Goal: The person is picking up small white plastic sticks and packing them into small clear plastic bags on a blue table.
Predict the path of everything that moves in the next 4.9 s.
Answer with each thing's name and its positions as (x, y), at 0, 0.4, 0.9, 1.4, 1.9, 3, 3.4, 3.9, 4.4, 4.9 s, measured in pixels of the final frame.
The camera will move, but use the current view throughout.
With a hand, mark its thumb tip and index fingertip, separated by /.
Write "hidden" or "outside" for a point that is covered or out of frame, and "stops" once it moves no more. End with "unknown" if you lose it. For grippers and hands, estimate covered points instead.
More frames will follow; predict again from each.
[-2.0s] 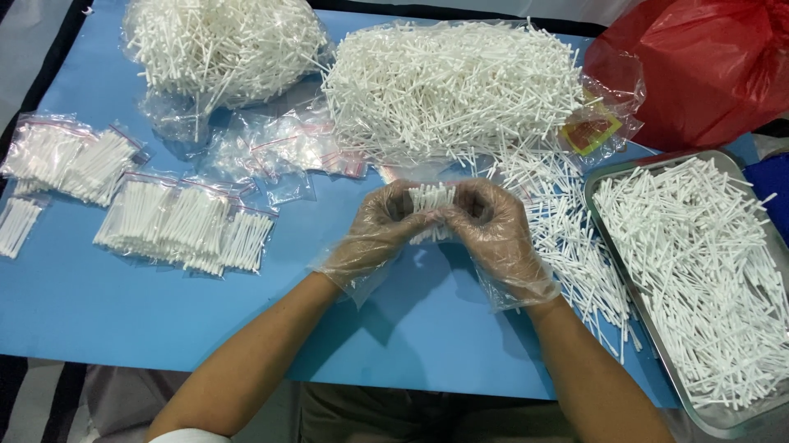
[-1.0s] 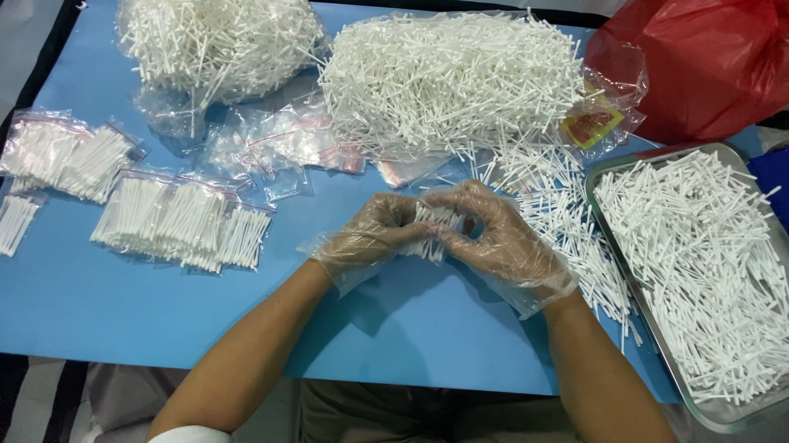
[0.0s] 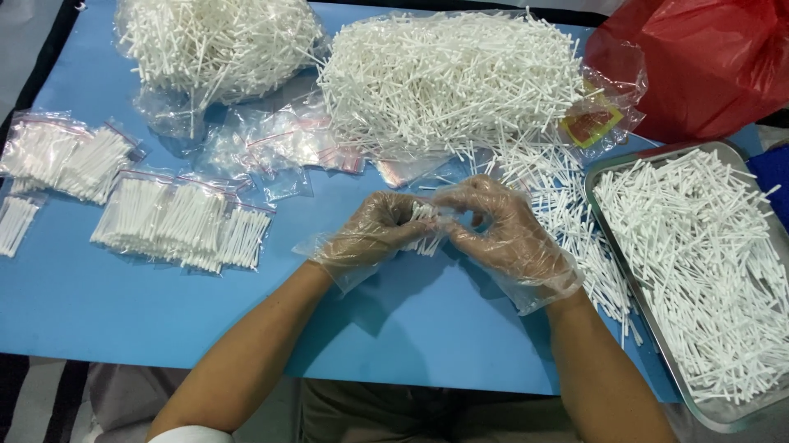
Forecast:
small clear zip bag of cotton swabs: (425, 226) (424, 229) (425, 227) (422, 241) (428, 210) (427, 207) (423, 195) (425, 191) (419, 196) (420, 201)
left hand: (446, 225)/(434, 234) (438, 223)/(434, 229) (439, 223)/(434, 230) (443, 235)/(429, 242) (442, 203)/(443, 186) (448, 208)/(447, 189) (443, 213)/(440, 193) (440, 207)/(436, 193) (433, 195)/(431, 201) (442, 193)/(441, 196)
right hand: (444, 225)/(429, 204) (460, 222)/(444, 212) (455, 233)/(442, 225) (448, 242)/(418, 210) (432, 223)/(432, 210) (437, 191)/(435, 199) (432, 207)/(429, 185) (433, 198)/(426, 194) (430, 197)/(435, 202) (431, 213)/(437, 208)

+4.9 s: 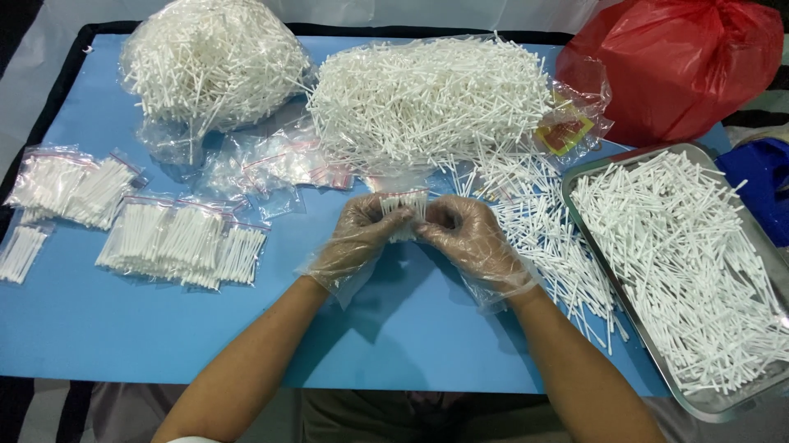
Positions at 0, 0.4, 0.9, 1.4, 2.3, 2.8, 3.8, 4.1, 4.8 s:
small clear zip bag of cotton swabs: (404, 213) (413, 229) (411, 231) (409, 234) (407, 229) (416, 209) (256, 241) (250, 245) (250, 245)
left hand: (423, 205)/(424, 208) (419, 227)/(418, 234) (424, 226)/(418, 238) (427, 222)/(424, 232) (429, 223)/(423, 221) (409, 213)/(411, 199) (287, 272)/(281, 266) (375, 309)/(372, 292) (519, 299)/(520, 290)
right hand: (417, 224)/(422, 220) (428, 219)/(429, 208) (435, 219)/(423, 215) (432, 227)/(418, 222) (423, 221)/(427, 199) (427, 209)/(432, 223) (308, 288)/(305, 274) (376, 332)/(375, 330) (512, 325)/(511, 327)

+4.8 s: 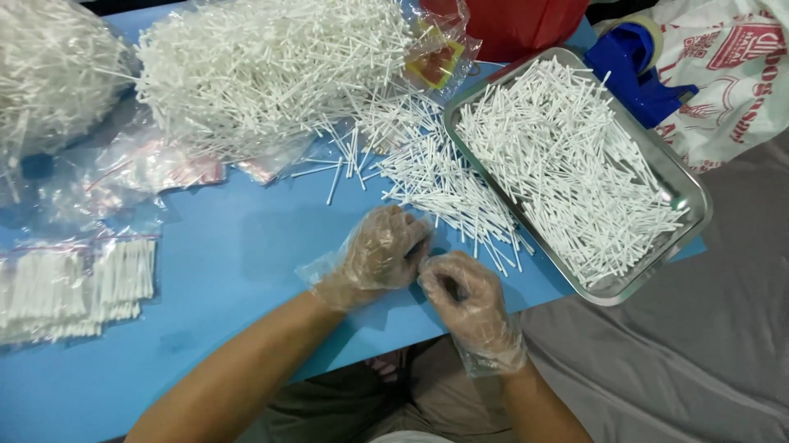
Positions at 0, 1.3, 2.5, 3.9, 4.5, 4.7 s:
small bunch of white cotton swabs: hidden hidden hidden (386, 151) (377, 166) (381, 166)
left hand: (430, 242)/(430, 233) (387, 193)/(391, 207) (394, 179)/(398, 178) (366, 157)/(367, 158) (388, 179)/(389, 185) (396, 180)/(392, 180)
right hand: (419, 271)/(421, 273) (447, 194)/(448, 192) (404, 198)/(404, 198) (386, 151)/(388, 157) (369, 156)/(374, 168) (379, 156)/(380, 165)

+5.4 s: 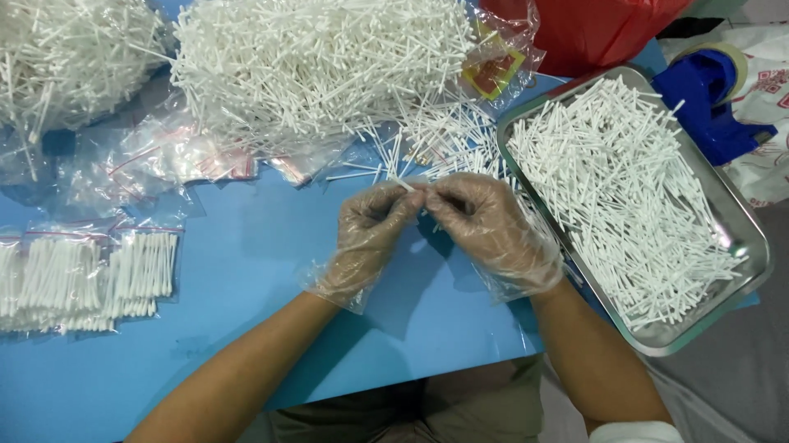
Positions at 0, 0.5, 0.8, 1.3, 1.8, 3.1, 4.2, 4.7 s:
small bunch of white cotton swabs: (411, 191) (399, 188) (395, 180) (400, 178) (414, 187) (388, 172) (379, 178) (372, 173)
left hand: (428, 181)/(429, 190) (402, 177)/(416, 190) (400, 176)/(410, 185) (402, 176)/(415, 183) (422, 193)/(426, 202) (391, 175)/(400, 178) (386, 165)/(390, 167) (373, 162)/(378, 166)
right hand: (419, 201)/(418, 207) (461, 211)/(461, 197) (481, 217)/(488, 208) (478, 210)/(478, 205) (468, 200)/(462, 202) (441, 167)/(434, 175) (402, 201)/(390, 188) (430, 179)/(429, 172)

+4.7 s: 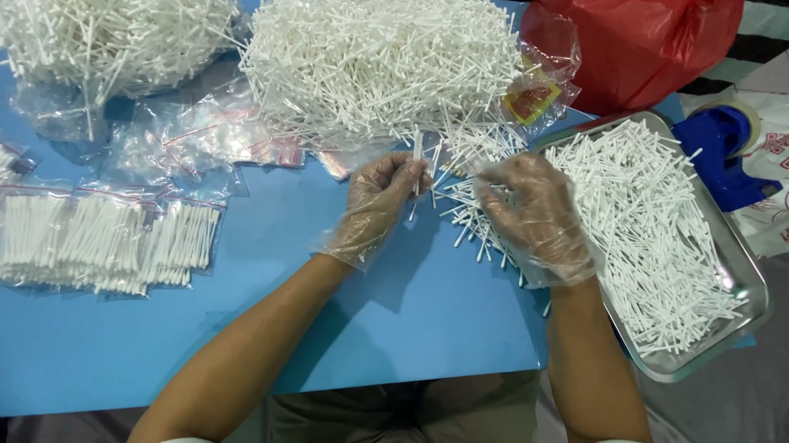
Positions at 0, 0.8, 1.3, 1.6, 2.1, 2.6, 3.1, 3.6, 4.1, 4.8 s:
small bunch of white cotton swabs: (419, 170) (422, 171) (433, 181) (437, 182) (451, 193) (409, 159) (412, 163) (446, 179) stops
left hand: (422, 160)/(425, 165) (427, 161)/(431, 169) (441, 170)/(447, 180) (446, 174)/(449, 184) (462, 198)/(463, 202) (415, 152)/(421, 154) (416, 152)/(421, 155) (457, 181)/(455, 179) stops
right hand: (476, 181)/(475, 175) (484, 170)/(482, 176) (487, 166)/(482, 171) (480, 167)/(479, 169) (455, 176)/(455, 173) (422, 237)/(439, 224) (447, 210)/(455, 221) (451, 185)/(449, 197) (445, 185)/(443, 196) (445, 186)/(442, 197)

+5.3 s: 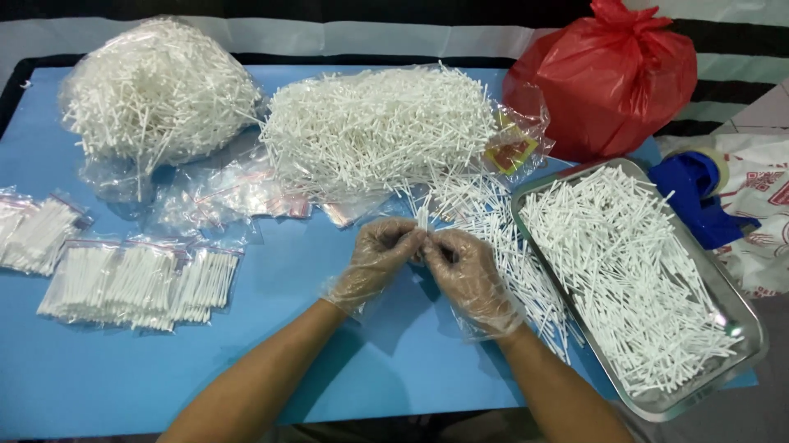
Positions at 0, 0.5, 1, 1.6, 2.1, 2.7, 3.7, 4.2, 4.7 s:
small bunch of white cotton swabs: (422, 224) (424, 225) (374, 295) (358, 296) stops
left hand: (429, 228)/(431, 235) (429, 229)/(433, 236) (369, 300)/(370, 305) (331, 311)/(334, 311) (348, 322)/(335, 305) (345, 319)/(331, 302) (361, 316)/(319, 283) (406, 342)/(409, 325) (451, 318)/(449, 311)
right hand: (417, 241)/(421, 251) (418, 236)/(423, 254) (376, 303)/(388, 327) (371, 308)/(378, 306) (372, 296)/(369, 287) (363, 301)/(354, 291) (387, 330)/(382, 326) (425, 327)/(419, 318) (465, 323)/(459, 314)

